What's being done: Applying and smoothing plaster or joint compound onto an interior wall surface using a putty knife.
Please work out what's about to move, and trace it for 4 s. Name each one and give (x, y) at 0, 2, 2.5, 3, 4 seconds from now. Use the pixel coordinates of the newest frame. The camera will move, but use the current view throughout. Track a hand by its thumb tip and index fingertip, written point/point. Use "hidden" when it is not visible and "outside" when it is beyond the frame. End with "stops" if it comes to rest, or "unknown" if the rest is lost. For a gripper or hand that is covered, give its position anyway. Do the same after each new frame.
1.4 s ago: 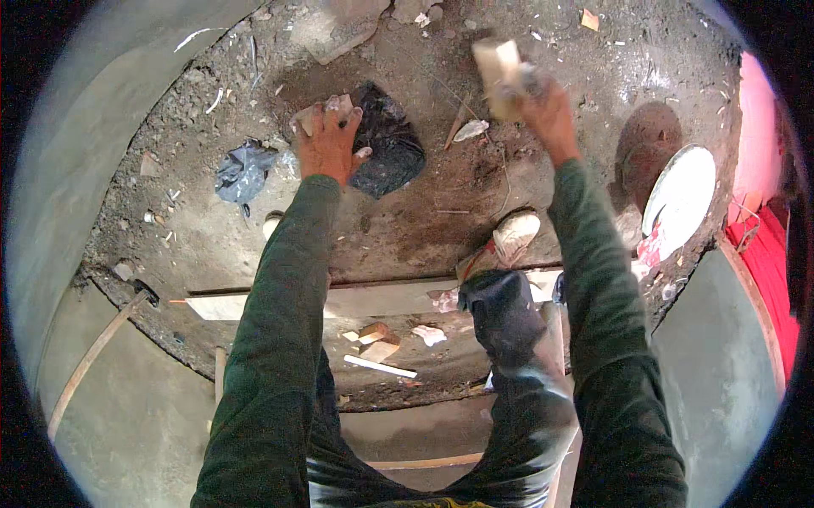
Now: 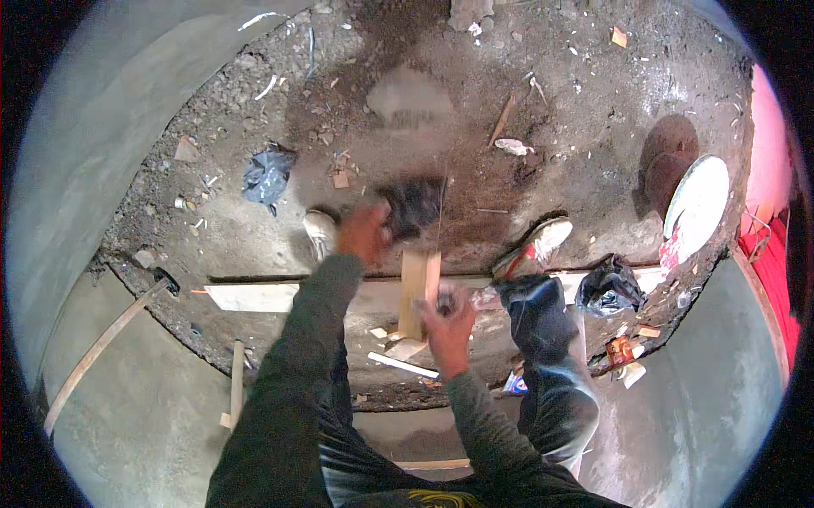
red putty knife: (670, 254) (670, 254) (670, 254) (670, 254) (734, 261)
light wooden block: (418, 292) (501, 381) hidden hidden hidden
crumpled black plastic bag: (411, 207) (451, 355) stops
blue-grey plastic bag: (268, 175) (330, 198) hidden hidden hidden
flat grey cement chunk: (410, 98) (448, 201) hidden hidden hidden
left hand: (387, 232)/(384, 208) (304, 199)/(296, 189) (230, 373)/(244, 363) (413, 206)/(409, 186) (467, 133)/(443, 109)
right hand: (418, 302)/(433, 291) (443, 203)/(451, 185) (431, 332)/(444, 321) (629, 243)/(618, 233) (699, 261)/(695, 246)

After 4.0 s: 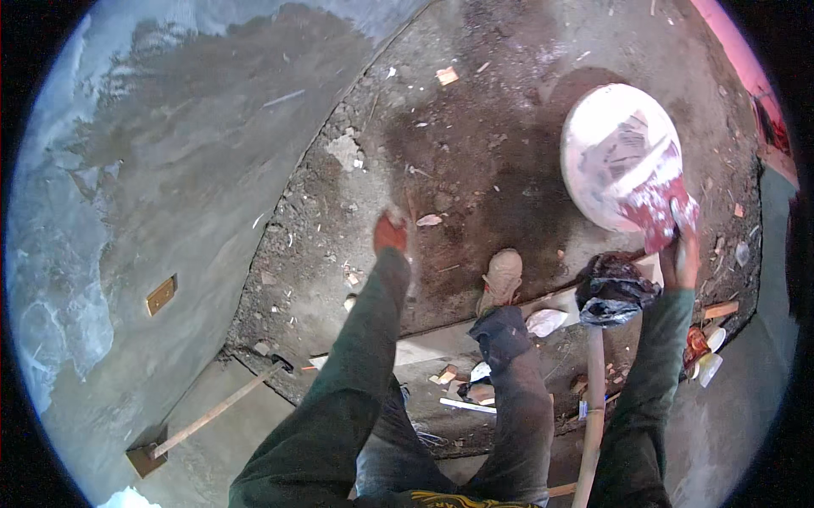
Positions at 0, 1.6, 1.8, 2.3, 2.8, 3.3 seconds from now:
red putty knife: (656, 207) (477, 419) outside outside hidden (96, 449)
left hand: (410, 220)/(391, 210) (314, 321)/(311, 317) (244, 342)/(241, 340) (102, 454)/(93, 454) unknown
right hand: (681, 216)/(674, 199) (532, 373)/(533, 332) (434, 479)/(440, 434) (221, 504)/(201, 477) outside (111, 428)/(100, 411)

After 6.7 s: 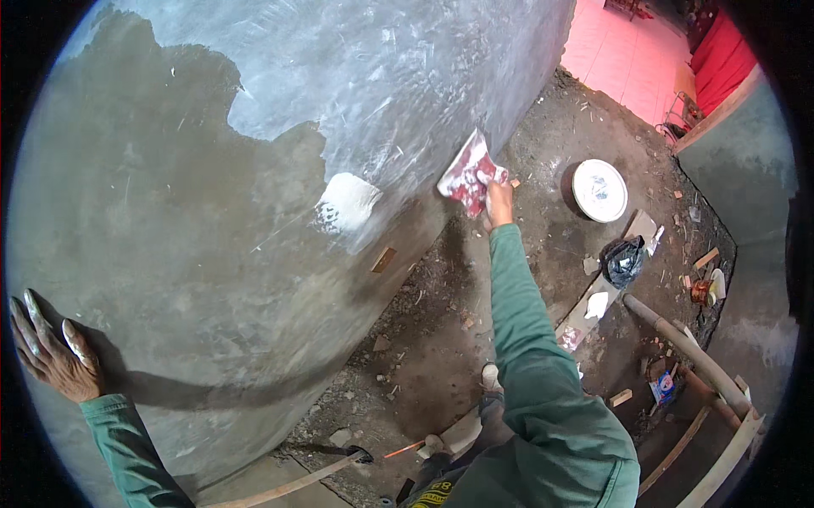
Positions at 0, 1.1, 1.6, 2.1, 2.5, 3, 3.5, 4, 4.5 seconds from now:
red putty knife: (471, 174) (445, 185) (461, 172) (427, 116) (462, 113) (427, 163) (389, 214) (338, 285) (424, 229)
right hand: (480, 178)/(477, 171) (452, 201)/(450, 192) (484, 160)/(478, 155) (430, 133)/(427, 120) (461, 135)/(464, 121) (436, 182)/(432, 161) (391, 241)/(387, 221) (353, 296)/(351, 278) (434, 232)/(429, 225)

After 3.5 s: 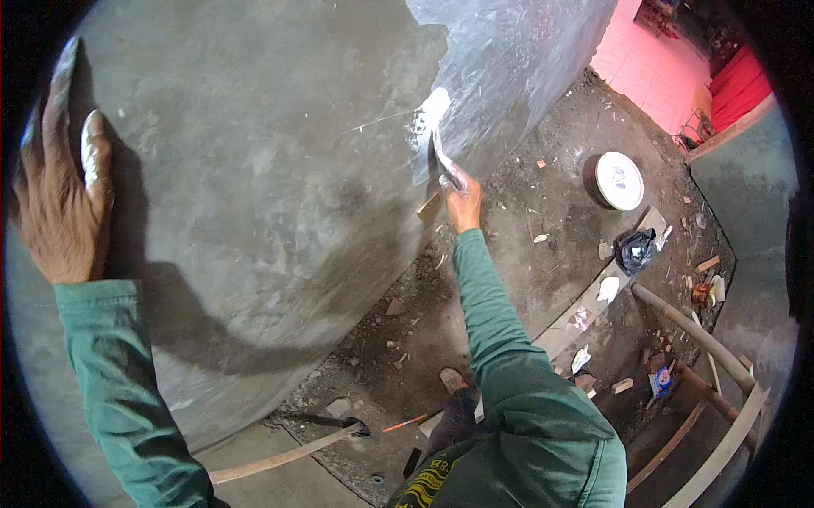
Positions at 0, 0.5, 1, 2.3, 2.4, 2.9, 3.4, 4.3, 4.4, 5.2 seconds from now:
red putty knife: (444, 155) (384, 220) (463, 183) (467, 30) (472, 0) hidden hidden outside outside (421, 148)
right hand: (442, 182)/(441, 162) (399, 232)/(398, 214) (473, 186)/(467, 180) (483, 16)/(467, 14) outside unknown

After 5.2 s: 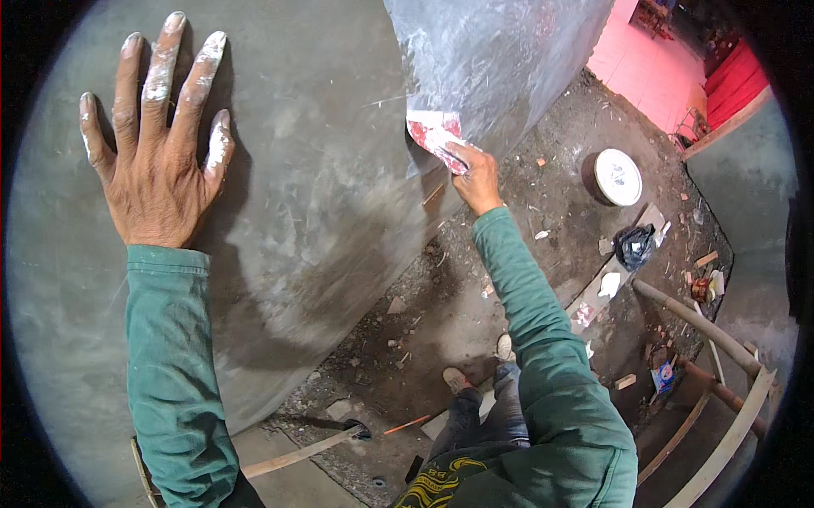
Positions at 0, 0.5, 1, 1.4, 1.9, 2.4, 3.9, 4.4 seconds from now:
red putty knife: (436, 135) (425, 197) (418, 154) (445, 209) (441, 175) (450, 105) hidden hidden
left hand: (222, 110)/(219, 51) (226, 110)/(219, 49) (230, 110)/(229, 49) (224, 108)/(221, 35) (246, 115)/(226, 34) (271, 107)/(256, 27) (282, 107)/(258, 41) (265, 109)/(250, 46)
right hand: (457, 166)/(446, 144) (433, 214)/(430, 198) (407, 200)/(416, 178) (448, 215)/(443, 209) (462, 173)/(449, 161) (474, 99)/(458, 81) unknown

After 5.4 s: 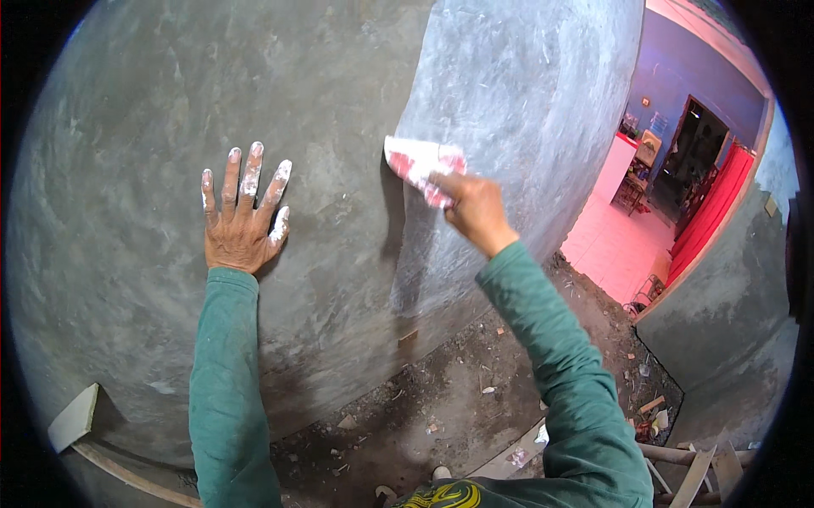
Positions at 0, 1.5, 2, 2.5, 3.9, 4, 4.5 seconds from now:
red putty knife: (425, 165) (555, 42) outside outside outside (393, 32) (409, 163)
right hand: (455, 197)/(432, 176) (567, 36)/(559, 37) outside outside (446, 12)/outside (451, 50)/(415, 35) (426, 191)/(409, 173)

